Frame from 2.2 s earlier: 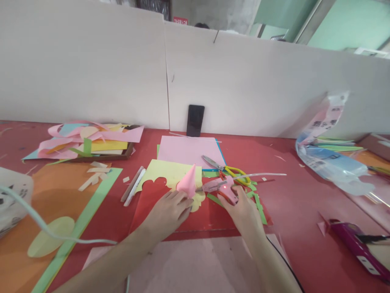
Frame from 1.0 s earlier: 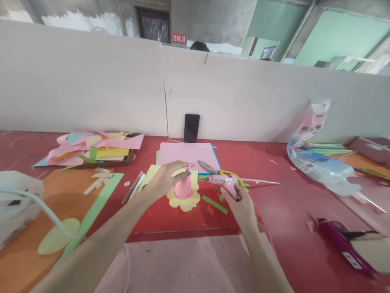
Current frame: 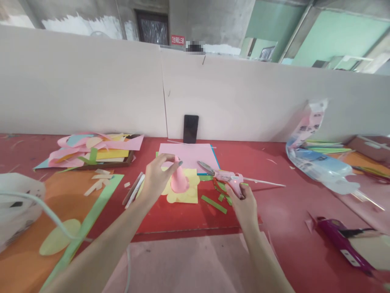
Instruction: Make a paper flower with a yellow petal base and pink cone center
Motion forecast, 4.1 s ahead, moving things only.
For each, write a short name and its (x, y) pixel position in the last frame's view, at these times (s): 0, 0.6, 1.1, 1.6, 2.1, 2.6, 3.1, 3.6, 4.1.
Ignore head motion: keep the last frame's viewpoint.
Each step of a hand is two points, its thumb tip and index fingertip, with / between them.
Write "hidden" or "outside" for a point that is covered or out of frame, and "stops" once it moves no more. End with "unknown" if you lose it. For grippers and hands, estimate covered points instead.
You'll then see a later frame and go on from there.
pink hot glue gun: (232, 180) (229, 182) (231, 181) (230, 183) (216, 189) (215, 189) (217, 187) (222, 185) (230, 182)
left hand: (179, 162)/(178, 161) (181, 184)/(179, 182) (192, 202)/(191, 203) (186, 198)/(187, 201) (185, 195)/(184, 200) (185, 195)/(185, 199) (185, 195)/(185, 199) (186, 197)/(185, 202) (181, 205)/(188, 204)
right hand: (229, 187)/(235, 185) (223, 188)/(230, 188) (223, 190)/(231, 187) (225, 193)/(234, 189) (216, 200)/(222, 195) (217, 201)/(221, 197) (218, 198)/(222, 194) (215, 195)/(227, 191) (226, 189)/(233, 189)

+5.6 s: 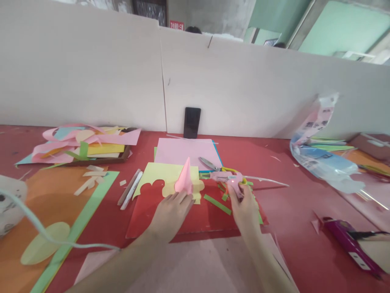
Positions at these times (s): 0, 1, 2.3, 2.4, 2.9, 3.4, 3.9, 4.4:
pink paper cone on yellow petal base: (184, 182) (185, 183) (190, 201) (190, 200) (190, 202) (188, 206) (180, 182) (167, 163)
yellow paper sheet with scalloped cutout: (171, 174) (171, 174) (171, 174) (171, 174) (171, 174) (171, 174) (192, 194) (189, 194)
left hand: (185, 201)/(189, 202) (185, 161)/(191, 161) (197, 173)/(202, 175) (197, 172)/(202, 175) (199, 176)/(206, 179) (193, 176)/(198, 177) (167, 145)/(170, 145) (153, 140)/(156, 136)
right hand: (231, 187)/(235, 188) (239, 185)/(241, 186) (236, 185)/(241, 184) (235, 186)/(237, 185) (228, 189)/(232, 186) stops

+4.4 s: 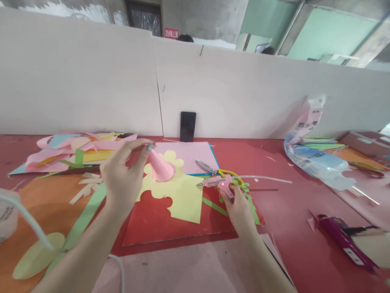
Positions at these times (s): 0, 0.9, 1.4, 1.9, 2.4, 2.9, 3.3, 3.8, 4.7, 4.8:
pink paper cone on yellow petal base: (161, 168) (176, 184) stops
pink hot glue gun: (222, 184) (228, 182) (231, 180) (231, 180) (224, 184) (212, 189) (211, 189) (212, 188) (212, 185) (213, 184)
left hand: (147, 146)/(150, 143) (174, 163)/(173, 154) (181, 207)/(182, 208) (179, 205)/(180, 207) (176, 201)/(177, 205) stops
right hand: (224, 192)/(227, 189) (228, 190)/(231, 189) (230, 189)/(234, 187) (230, 190)/(234, 187) (219, 194)/(229, 191) (212, 199)/(217, 193) (211, 199)/(216, 193) (212, 198)/(217, 194) (212, 194)/(218, 190) (210, 194)/(218, 189)

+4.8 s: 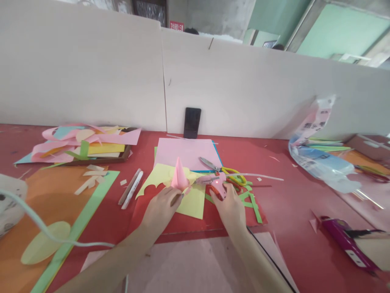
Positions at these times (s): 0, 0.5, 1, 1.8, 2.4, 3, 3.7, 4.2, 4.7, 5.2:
pink hot glue gun: (216, 181) (233, 178) (224, 180) stops
left hand: (181, 197)/(181, 199) (185, 200)/(186, 199) (186, 201)/(188, 195) (189, 203)/(189, 193) (185, 202)/(194, 191) (188, 200)/(191, 190) (190, 205)/(190, 193) (185, 209)/(188, 196) (185, 212)/(188, 199) (187, 228)/(192, 208)
right hand: (213, 191)/(221, 187) (226, 185)/(237, 185) (223, 186)/(227, 187) stops

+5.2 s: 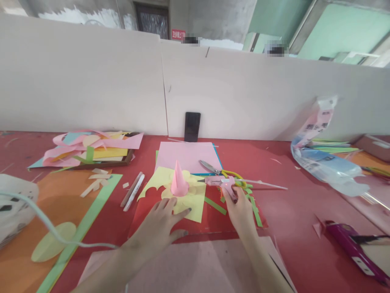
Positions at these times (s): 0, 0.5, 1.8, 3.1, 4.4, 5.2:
left hand: (186, 230)/(191, 211) (183, 242)/(190, 218) (183, 194)/(187, 195) (185, 200)/(184, 198) (201, 190)/(200, 187) (203, 189)/(200, 182)

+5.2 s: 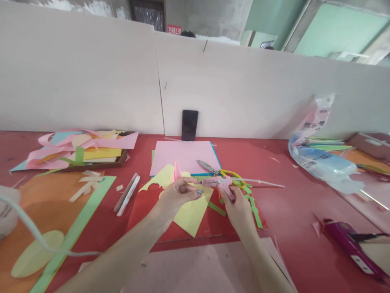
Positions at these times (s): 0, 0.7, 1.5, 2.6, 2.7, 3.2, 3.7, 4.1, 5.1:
left hand: (201, 191)/(198, 184) (198, 189)/(197, 183) (195, 189)/(196, 185) (207, 197)/(210, 195) (197, 185)/(202, 181) (196, 184)/(195, 181) (197, 184)/(195, 181) (195, 181)/(194, 191) (198, 185)/(200, 182)

